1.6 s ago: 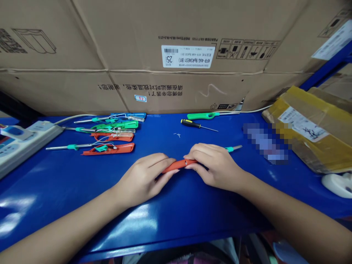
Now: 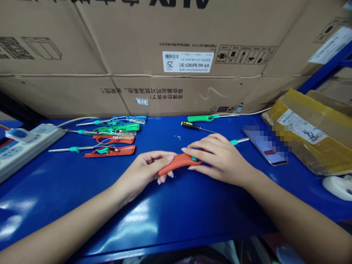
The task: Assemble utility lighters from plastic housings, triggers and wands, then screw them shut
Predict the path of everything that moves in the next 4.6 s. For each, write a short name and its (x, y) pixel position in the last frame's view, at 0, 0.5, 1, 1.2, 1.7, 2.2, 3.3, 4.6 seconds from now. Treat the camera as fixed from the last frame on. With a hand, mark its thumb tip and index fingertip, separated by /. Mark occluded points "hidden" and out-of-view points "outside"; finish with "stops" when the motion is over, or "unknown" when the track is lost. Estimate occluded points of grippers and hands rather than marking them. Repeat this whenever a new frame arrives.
red utility lighter with closed housing: (194, 158) (199, 160) (197, 155) (197, 154) (194, 150) (172, 157) (176, 168) (184, 153)
left hand: (174, 156)/(179, 156) (172, 170)/(176, 161) (167, 166)/(170, 158) (166, 165)/(170, 158) (162, 158)/(165, 155) (167, 165)/(165, 165) (173, 174)/(165, 180) (166, 161)/(172, 154)
right hand: (193, 167)/(185, 152) (195, 163)/(189, 156) (202, 158)/(196, 152) (202, 157)/(196, 151) (203, 151)/(203, 151) (200, 152)/(198, 146) (190, 169)/(191, 166) (195, 146)/(195, 145)

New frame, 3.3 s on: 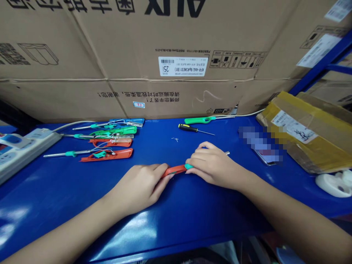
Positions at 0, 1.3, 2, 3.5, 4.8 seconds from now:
red utility lighter with closed housing: (173, 170) (181, 156) (185, 165) (190, 164) (191, 164)
small silver screw: hidden hidden (173, 139) (170, 176) hidden
left hand: (171, 177)/(163, 182) (164, 163)/(170, 156) (168, 184)/(175, 167) (169, 176)/(173, 165) (170, 178)/(172, 159)
right hand: (187, 171)/(188, 168) (193, 148)/(192, 147) (175, 138)/(176, 140) (168, 170)/(166, 173) (181, 174)/(175, 164)

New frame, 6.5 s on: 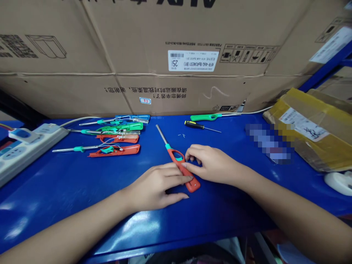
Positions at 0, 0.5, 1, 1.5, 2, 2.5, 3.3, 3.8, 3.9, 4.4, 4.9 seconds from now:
red utility lighter with closed housing: (179, 159) (191, 156) (177, 166) (178, 164) (177, 165) (170, 168) (165, 167) stops
black and yellow screwdriver: (199, 127) (199, 127) (199, 127) (199, 127) (199, 127) (199, 126) (223, 135) (227, 135) (226, 136) stops
small silver screw: (195, 186) (200, 177) (205, 170) (210, 163) hidden hidden (201, 160) (203, 152) stops
left hand: (186, 198)/(195, 181) (178, 171)/(186, 163) (182, 174)/(186, 159) (180, 172)/(184, 157) (180, 170)/(183, 158) (175, 171)/(177, 162) (196, 167)/(199, 158) stops
right hand: (187, 163)/(189, 162) (208, 163)/(208, 161) (200, 164)/(195, 159) (208, 161)/(219, 165) (206, 164)/(213, 163) (196, 128)/(196, 123) (220, 124)/(220, 122) (232, 132)/(232, 119) (231, 134)/(230, 121) (227, 136)/(227, 122) (228, 137)/(227, 123)

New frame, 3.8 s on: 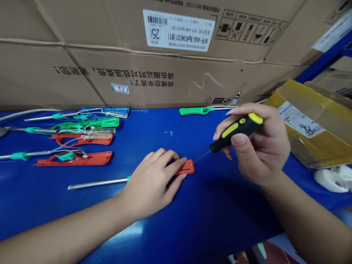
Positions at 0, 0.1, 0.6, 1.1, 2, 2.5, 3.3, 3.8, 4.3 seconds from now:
black and yellow screwdriver: (225, 139) (223, 140) (219, 142) (219, 142) (217, 143) (217, 146) (217, 145) (212, 145) (211, 143)
small silver screw: (191, 164) (191, 164) (189, 166) (189, 165) (189, 166) (189, 166) (189, 166) (188, 167) (189, 171)
right hand: (234, 137)/(234, 117) (231, 140)/(231, 119) (226, 141)/(226, 121) (227, 142)/(226, 122) (225, 142)/(224, 121) (223, 148)/(221, 126) (227, 144)/(228, 121) (224, 145)/(216, 113) (199, 134)/(209, 123)

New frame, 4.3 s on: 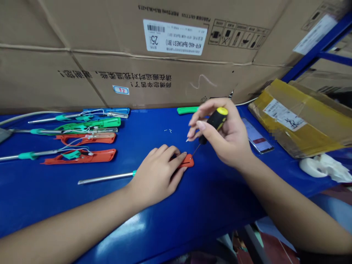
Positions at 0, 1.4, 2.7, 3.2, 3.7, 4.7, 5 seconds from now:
black and yellow screwdriver: (208, 131) (211, 135) (213, 135) (214, 139) (209, 141) (216, 144) (212, 142)
small silver screw: (190, 159) (196, 163) stops
right hand: (198, 127)/(206, 117) (225, 108)/(215, 114) (230, 110)/(211, 119) (233, 117)/(213, 129) (221, 125)/(212, 128) (225, 132)/(224, 134) (226, 129)/(215, 132)

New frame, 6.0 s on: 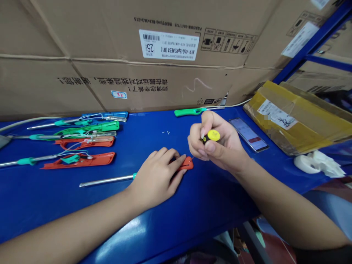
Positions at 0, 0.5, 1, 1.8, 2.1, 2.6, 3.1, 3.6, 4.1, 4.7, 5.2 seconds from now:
right hand: (211, 145)/(210, 138) (210, 140)/(207, 135) (212, 133)/(204, 133) (204, 135)/(208, 131) (217, 123)/(204, 135) (214, 124)/(202, 131) (214, 127)/(202, 138) (216, 128)/(203, 149) (216, 127)/(201, 143) (211, 128)/(197, 145) (217, 128)/(199, 138)

